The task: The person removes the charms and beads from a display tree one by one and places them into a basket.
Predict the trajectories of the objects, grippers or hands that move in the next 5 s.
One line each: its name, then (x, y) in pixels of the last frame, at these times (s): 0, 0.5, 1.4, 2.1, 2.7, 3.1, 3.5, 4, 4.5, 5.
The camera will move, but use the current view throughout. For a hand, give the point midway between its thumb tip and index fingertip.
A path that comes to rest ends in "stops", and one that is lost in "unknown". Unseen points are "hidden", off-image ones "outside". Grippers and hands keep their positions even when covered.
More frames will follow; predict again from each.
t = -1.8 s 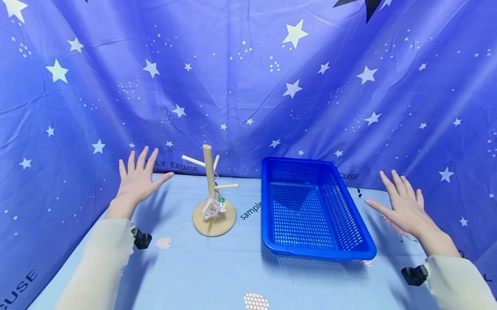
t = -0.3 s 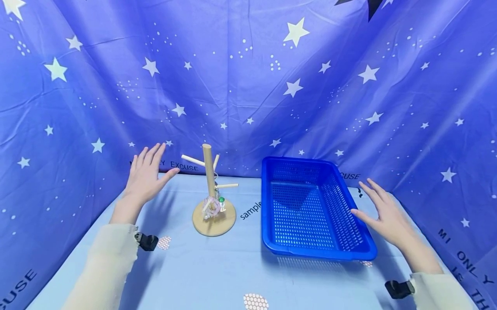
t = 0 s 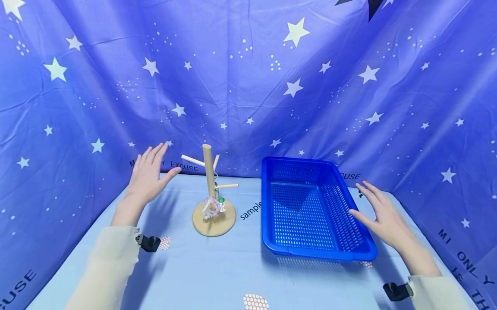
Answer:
left hand: (175, 155) (179, 153) (187, 150) (190, 152) (190, 154) stops
right hand: (358, 198) (352, 201) (340, 204) (325, 213) (309, 221) (300, 221) (290, 221) (284, 221) (270, 216) (254, 212)

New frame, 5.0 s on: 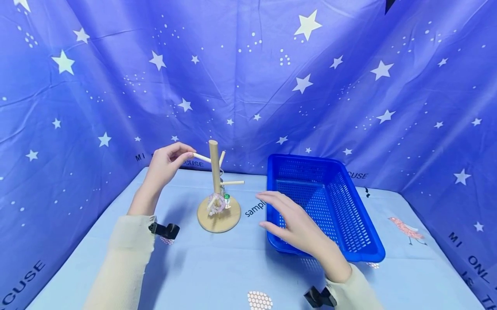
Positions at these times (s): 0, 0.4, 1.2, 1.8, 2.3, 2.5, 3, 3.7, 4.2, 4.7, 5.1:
right hand: (260, 210) (250, 210) (228, 214) (219, 210) stops

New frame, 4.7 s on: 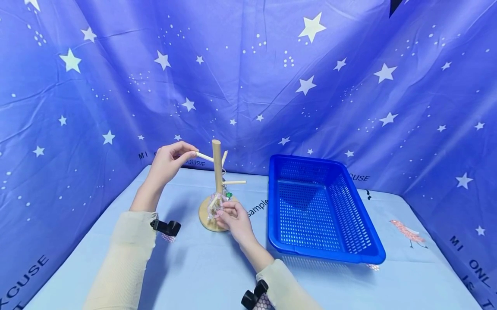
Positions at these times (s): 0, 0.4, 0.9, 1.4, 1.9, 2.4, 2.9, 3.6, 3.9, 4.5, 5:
pink bead bracelet with white charm: (216, 207) (216, 207) (216, 209) (216, 209) (216, 210) (216, 211) (215, 212) (213, 215) (212, 218) (216, 225) (222, 228)
right hand: (222, 210) (223, 209) (223, 208) (224, 209) (224, 209) (223, 210) (222, 212) (219, 214) (218, 217) (222, 221) (229, 223)

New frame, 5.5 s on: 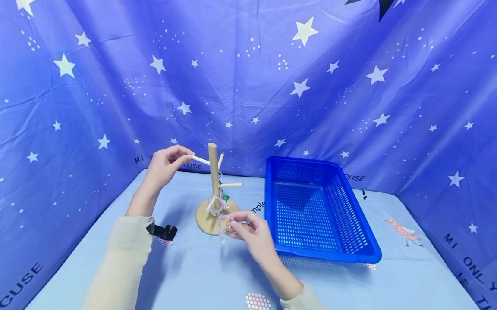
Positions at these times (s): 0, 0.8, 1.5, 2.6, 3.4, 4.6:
pink bead bracelet with white charm: (225, 226) (241, 205) (265, 180) (282, 168) (288, 183) (290, 199)
right hand: (233, 222) (249, 197) (275, 171) (293, 160) (297, 177) (300, 195)

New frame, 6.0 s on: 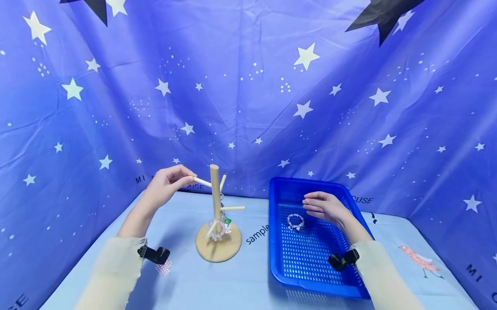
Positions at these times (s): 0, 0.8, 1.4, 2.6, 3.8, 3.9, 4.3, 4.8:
right hand: (309, 199) (294, 203) (271, 215) (238, 230) (223, 232) (222, 232) (220, 234) (216, 235)

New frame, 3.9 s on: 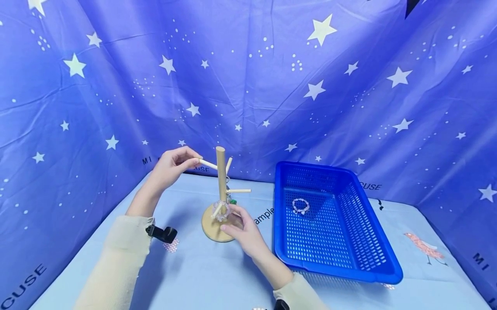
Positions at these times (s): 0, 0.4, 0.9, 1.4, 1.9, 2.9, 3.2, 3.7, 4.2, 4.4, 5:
pale translucent bead bracelet: (221, 211) (220, 212) (220, 214) (218, 217) (216, 222) (214, 228) (213, 230) (215, 231) (220, 229) (222, 228) (230, 225)
right hand: (228, 216) (226, 218) (222, 219) (221, 222) (222, 220) (219, 225) (219, 226) (223, 226) (228, 223) (230, 222) (240, 221)

